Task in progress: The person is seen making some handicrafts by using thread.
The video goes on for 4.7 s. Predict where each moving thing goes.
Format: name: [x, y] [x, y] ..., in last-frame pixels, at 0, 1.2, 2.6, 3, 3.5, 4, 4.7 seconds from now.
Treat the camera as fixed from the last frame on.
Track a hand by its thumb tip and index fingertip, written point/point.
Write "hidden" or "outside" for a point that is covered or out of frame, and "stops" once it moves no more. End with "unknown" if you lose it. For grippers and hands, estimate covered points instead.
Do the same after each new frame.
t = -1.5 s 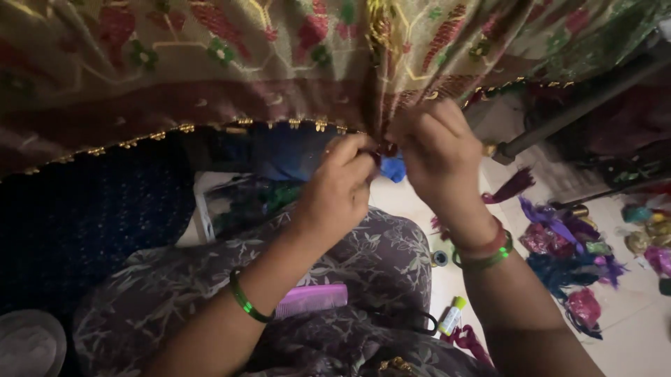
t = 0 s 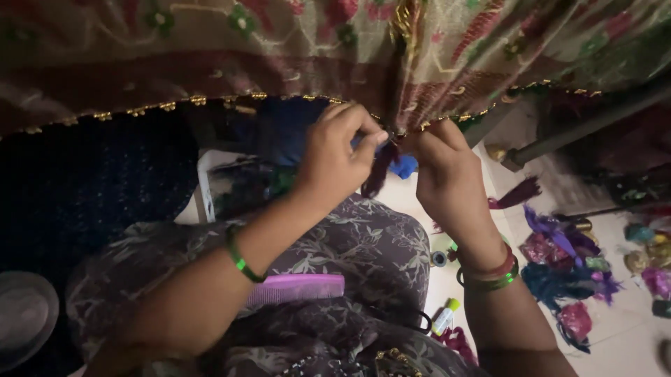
black-handled scissors: [417, 320] [417, 320] [417, 320] [417, 320] [406, 339] [443, 228] [490, 187]
maroon thread bundle: [379, 170] [360, 162] [386, 150] [379, 160] [376, 161] [372, 162] [369, 128]
gold and maroon patterned saree: [351, 52] [334, 28] [353, 47] [363, 46] [369, 67] [361, 55] [360, 42]
left hand: [382, 134]/[372, 133] [377, 129]/[379, 128] [381, 161]/[377, 159] [374, 160]/[371, 157] [371, 128]/[368, 130] [362, 135]/[362, 135] [385, 99]/[367, 86]
right hand: [420, 153]/[406, 144] [392, 129]/[392, 119] [397, 171]/[399, 170] [386, 316]/[380, 294] [427, 369]/[417, 350] [454, 278]/[452, 270] [503, 244]/[514, 239]

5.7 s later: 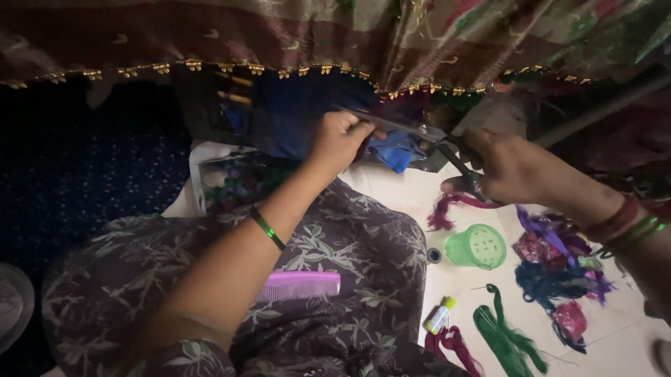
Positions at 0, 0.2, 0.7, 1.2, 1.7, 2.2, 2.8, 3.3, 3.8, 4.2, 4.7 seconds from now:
black-handled scissors: [435, 136] [431, 139] [423, 241] [382, 298] stops
maroon thread bundle: [365, 141] [362, 147] [334, 208] [305, 248] [304, 180] [365, 217] [388, 192] [363, 198] [357, 179] [361, 166] [354, 143]
gold and maroon patterned saree: [346, 37] [345, 40] [349, 40] [349, 40] [349, 40] [350, 70] [315, 76] [316, 71] [314, 68] [304, 58] [301, 52]
left hand: [372, 124]/[379, 129] [372, 126]/[379, 129] [336, 201]/[341, 206] [290, 255]/[300, 258] [262, 184]/[248, 151] [398, 122]/[403, 107] [322, 132]/[344, 133] [325, 147]/[340, 148] [347, 150]/[345, 144] [346, 149]/[346, 158] [352, 145]/[347, 138]
right hand: [441, 188]/[469, 156] [455, 180]/[459, 152] [455, 275]/[448, 253] [358, 243]/[350, 234] [324, 183]/[321, 169] [381, 222]/[379, 217] [405, 186]/[420, 180] [368, 173]/[372, 179] [359, 155]/[355, 160] [366, 154]/[368, 149] [359, 147]/[359, 125]

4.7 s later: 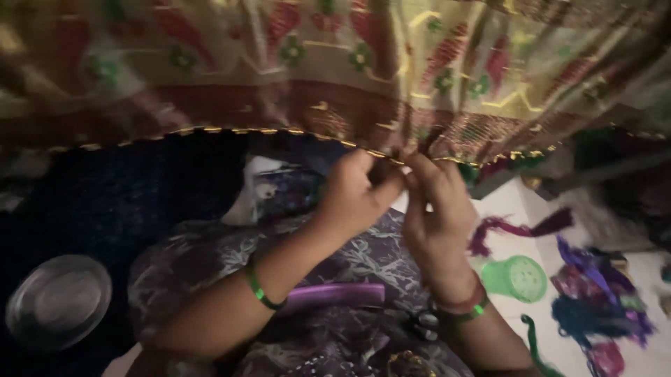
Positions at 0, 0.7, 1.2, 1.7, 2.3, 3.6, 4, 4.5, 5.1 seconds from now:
pink comb: [331, 295] [331, 295] [331, 295] [331, 295] [331, 295] [465, 177] [453, 207] [462, 183] [438, 240]
maroon thread bundle: [409, 168] [391, 179] [453, 128] [427, 205] [388, 193] [386, 186] [382, 176] [367, 192] [378, 182]
gold and maroon patterned saree: [362, 73] [344, 73] [353, 72] [362, 77] [355, 72] [363, 96] [361, 83] [356, 87] [358, 80]
left hand: [405, 169]/[400, 161] [405, 151]/[413, 150] [398, 148]/[417, 158] [403, 178]/[397, 182] [390, 170]/[392, 174] [396, 148]/[403, 163] [395, 154]/[398, 163] stops
right hand: [415, 173]/[418, 152] [459, 147]/[479, 141] [585, 67]/[600, 43] [527, 229]/[529, 226] [411, 145]/[389, 162] [464, 185]/[461, 163] [455, 199]/[437, 178] [464, 187]/[445, 170] [430, 240]/[421, 228]

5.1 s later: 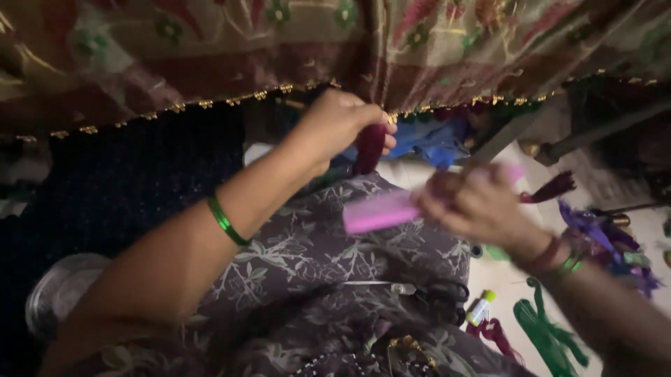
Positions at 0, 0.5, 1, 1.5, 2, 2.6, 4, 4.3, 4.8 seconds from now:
pink comb: [432, 199] [362, 272] stops
maroon thread bundle: [369, 149] [382, 159] [384, 159] [405, 161] [381, 141] [374, 154] [376, 137] [371, 141] [375, 154]
gold and maroon patterned saree: [341, 44] [351, 35] [341, 31] [353, 39] [340, 35] [341, 33] [329, 37] [326, 44] [325, 44]
left hand: [381, 116]/[387, 128] [377, 147]/[393, 162] [394, 113]/[390, 137] [387, 141]/[387, 134] [377, 133]/[389, 144] [383, 128]/[380, 121] [370, 118]/[383, 126] [364, 114]/[376, 118] [375, 120]/[386, 128]
right hand: [428, 203]/[417, 192] [419, 120]/[381, 124] [403, 146]/[381, 160] [423, 178]/[412, 201] [378, 170]/[367, 156] [392, 136]/[373, 142] [410, 190]/[411, 190] [611, 158]/[618, 153] [376, 181]/[368, 138]

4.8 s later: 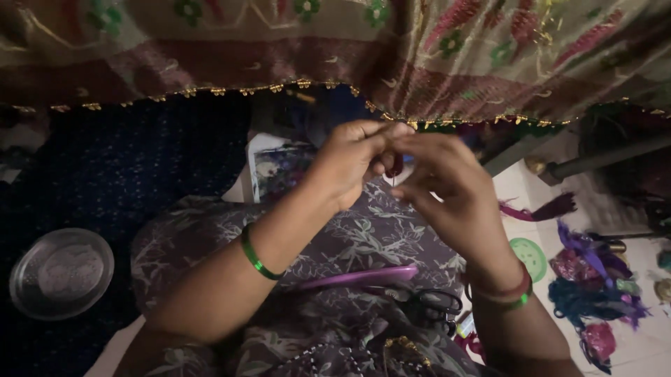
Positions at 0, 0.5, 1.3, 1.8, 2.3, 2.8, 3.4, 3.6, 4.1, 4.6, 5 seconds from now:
maroon thread bundle: [395, 163] [394, 155] [360, 171] [378, 170] [376, 159] [374, 147] [367, 142] [364, 165] [379, 152] [394, 140] [393, 134]
gold and maroon patterned saree: [356, 44] [353, 46] [364, 39] [361, 37] [351, 31] [363, 35] [358, 37] [371, 37] [366, 35] [370, 43] [369, 44]
thin gold thread: [394, 180] [394, 175] [422, 140] [390, 127] [396, 127] [402, 126] [400, 125] [399, 125] [400, 131] stops
left hand: [399, 129]/[409, 138] [397, 127]/[408, 134] [404, 134]/[398, 144] [400, 143]/[395, 136] [383, 139]/[383, 127] [382, 138]/[385, 129] [383, 143]/[382, 139] [377, 140]/[380, 133] [366, 139]/[363, 141] [397, 146]/[389, 137] [401, 143]/[384, 143]
right hand: [397, 193]/[395, 148] [404, 189]/[404, 175] [453, 173]/[446, 146] [416, 119]/[405, 112] [389, 106]/[392, 99] [428, 146]/[418, 132] [395, 121]/[382, 90] [413, 149]/[409, 135] [380, 109]/[382, 104] [413, 134]/[409, 135] [409, 139]/[405, 140]

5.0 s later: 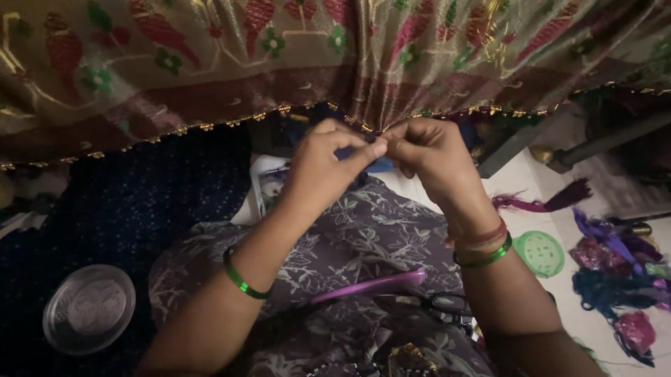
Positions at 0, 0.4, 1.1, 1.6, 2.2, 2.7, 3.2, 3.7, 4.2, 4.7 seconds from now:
maroon thread bundle: [371, 139] [372, 161] [376, 143] [373, 156] [382, 172] [390, 185] [387, 167] [391, 182] [386, 178] [386, 166]
gold and maroon patterned saree: [335, 58] [338, 59] [331, 56] [337, 56] [371, 128] [344, 73] [347, 70] [351, 72] [349, 69] [347, 67]
thin gold thread: [379, 137] [368, 136] [376, 140] hidden hidden [397, 173] [399, 176] [397, 171] [394, 166] [396, 161]
left hand: [379, 147]/[364, 149] [352, 136]/[349, 144] [375, 153]/[369, 151] [382, 152]/[378, 144] [393, 226]/[395, 214] [390, 173]/[390, 171] [396, 192]/[391, 181] [403, 157]/[412, 145] [383, 173]/[379, 169] [380, 161]/[373, 163]
right hand: [388, 143]/[384, 143] [387, 144]/[385, 145] [386, 144]/[386, 143] [399, 145]/[393, 136] [438, 233]/[424, 203] [402, 189]/[401, 162] [421, 150]/[427, 145] [405, 175]/[406, 168] [411, 174]/[406, 164] [421, 171]/[410, 159]

